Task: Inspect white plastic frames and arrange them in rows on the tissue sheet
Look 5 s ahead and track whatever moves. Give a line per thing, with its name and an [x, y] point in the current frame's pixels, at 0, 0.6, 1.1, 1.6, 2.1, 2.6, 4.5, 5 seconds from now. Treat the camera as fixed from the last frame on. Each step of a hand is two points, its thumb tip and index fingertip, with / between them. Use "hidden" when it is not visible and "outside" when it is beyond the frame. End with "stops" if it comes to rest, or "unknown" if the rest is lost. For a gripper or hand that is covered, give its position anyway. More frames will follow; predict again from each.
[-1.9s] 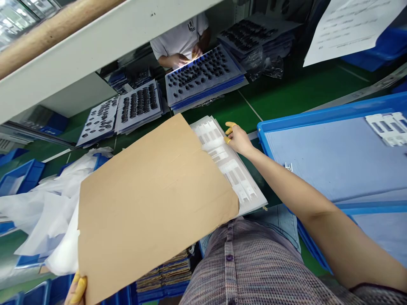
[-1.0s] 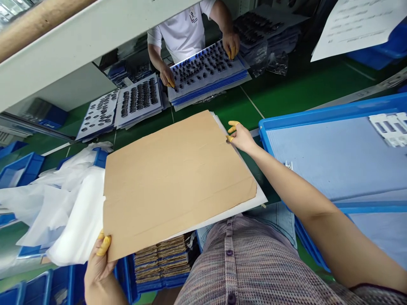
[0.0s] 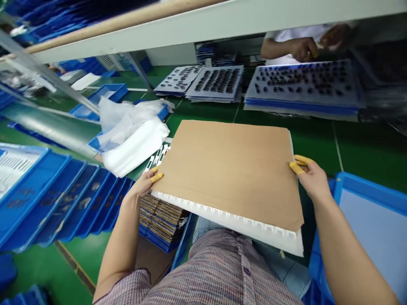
brown cardboard sheet: [229, 169] [224, 167] [220, 166] [234, 173] [237, 170] [228, 167] [243, 173] [243, 173]
left hand: [165, 175]/[169, 168] [164, 172]/[163, 173] [163, 173]/[162, 172] [163, 171]/[162, 173] [163, 171]/[162, 172] [163, 170]/[160, 171] [133, 136]/[142, 143] [107, 127]/[116, 130]
right hand: [289, 162]/[293, 158] [292, 168]/[294, 169] [297, 175]/[294, 172] [292, 181]/[299, 176] [288, 183]/[295, 179] [288, 185]/[298, 181] unknown

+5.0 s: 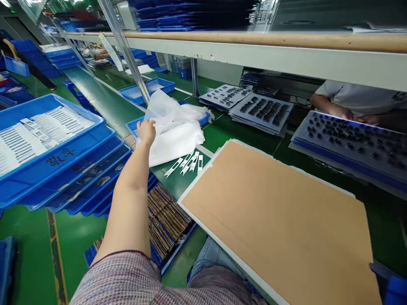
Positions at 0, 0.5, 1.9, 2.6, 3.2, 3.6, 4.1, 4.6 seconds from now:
creased translucent tissue sheet: [165, 114] [188, 122] [270, 217] [267, 216] [272, 212] [274, 214] [269, 213] [275, 214]
left hand: [165, 121]/[166, 125] [219, 136]/[227, 123] [249, 171]/[256, 171] [244, 191]/[248, 176] [245, 177]/[246, 166] [224, 160]/[224, 153] [242, 211]/[247, 192] [241, 207]/[244, 193]

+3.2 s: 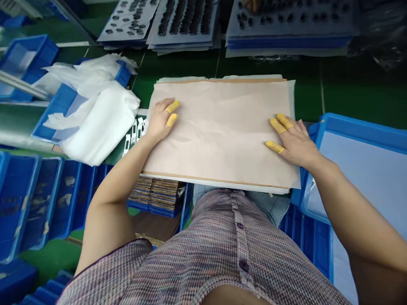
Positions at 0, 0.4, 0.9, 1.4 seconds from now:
left hand: [175, 115]/[179, 102] [142, 109]/[146, 101] [190, 147]/[191, 128] [190, 144]/[189, 130]
right hand: [266, 142]/[270, 119] [271, 137]/[270, 112] [247, 154]/[244, 132] [252, 146]/[251, 131]

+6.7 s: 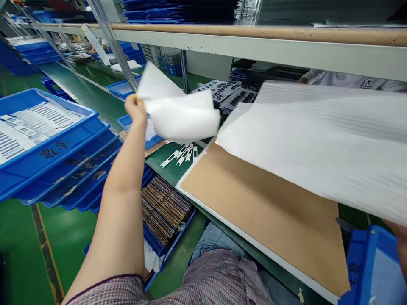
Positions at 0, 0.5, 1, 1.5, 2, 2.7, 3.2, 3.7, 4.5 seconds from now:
smooth translucent tissue sheet: hidden hidden [262, 192] [313, 250] [300, 236] [258, 178] [280, 176] [263, 188] [249, 182]
bundle of white tissue sheets: [178, 110] [171, 138] stops
left hand: [143, 92]/[143, 96] [179, 157]/[178, 158] [228, 148]/[225, 144] [261, 168]/[259, 164] [276, 179]/[277, 179] [198, 161]/[198, 154] [194, 169]/[193, 159] [193, 182]/[191, 180] unknown

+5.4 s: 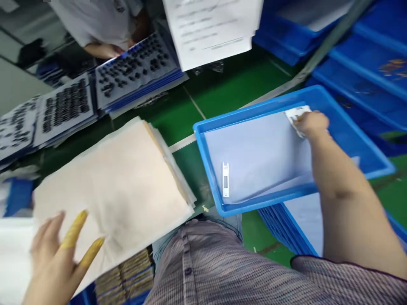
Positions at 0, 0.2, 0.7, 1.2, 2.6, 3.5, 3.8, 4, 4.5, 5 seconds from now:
bunch of three white plastic frames: [299, 119] [293, 119] [1, 279] outside outside outside [5, 280] [9, 281] [15, 282] [17, 280]
left hand: [101, 241]/[83, 218] [121, 227]/[108, 204] [127, 218]/[158, 181] [89, 233]/[114, 196] [79, 246]/[104, 198] [87, 266]/[109, 210] [101, 248]/[116, 208] [117, 244]/[125, 214] [111, 253]/[128, 217] [113, 251]/[128, 218]
right hand: [293, 119]/[302, 124] [289, 117]/[298, 121] [136, 211]/[133, 208] [125, 248]/[96, 230] [114, 240]/[131, 228] [103, 263]/[141, 247] [109, 258]/[143, 243] [91, 240]/[115, 204] [68, 209]/[99, 190] [79, 204]/[90, 193]

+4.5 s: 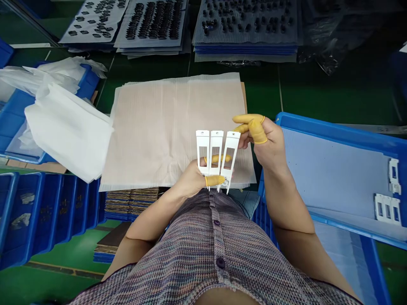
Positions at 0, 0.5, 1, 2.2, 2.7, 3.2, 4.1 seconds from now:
bunch of three white plastic frames: [216, 159] [213, 160] [219, 165] [209, 159] [210, 161] [212, 156] [205, 149]
left hand: [230, 180]/[230, 161] [228, 180]/[227, 161] [231, 188]/[232, 170] [224, 178]/[222, 161] [220, 178]/[223, 168] [204, 153]/[215, 162] [194, 160]/[195, 153]
right hand: [243, 126]/[232, 125] [244, 128]/[234, 123] [230, 129]/[217, 132] [241, 131]/[224, 132] [200, 151]/[213, 151] [206, 139]/[215, 140] [219, 150]/[215, 143]

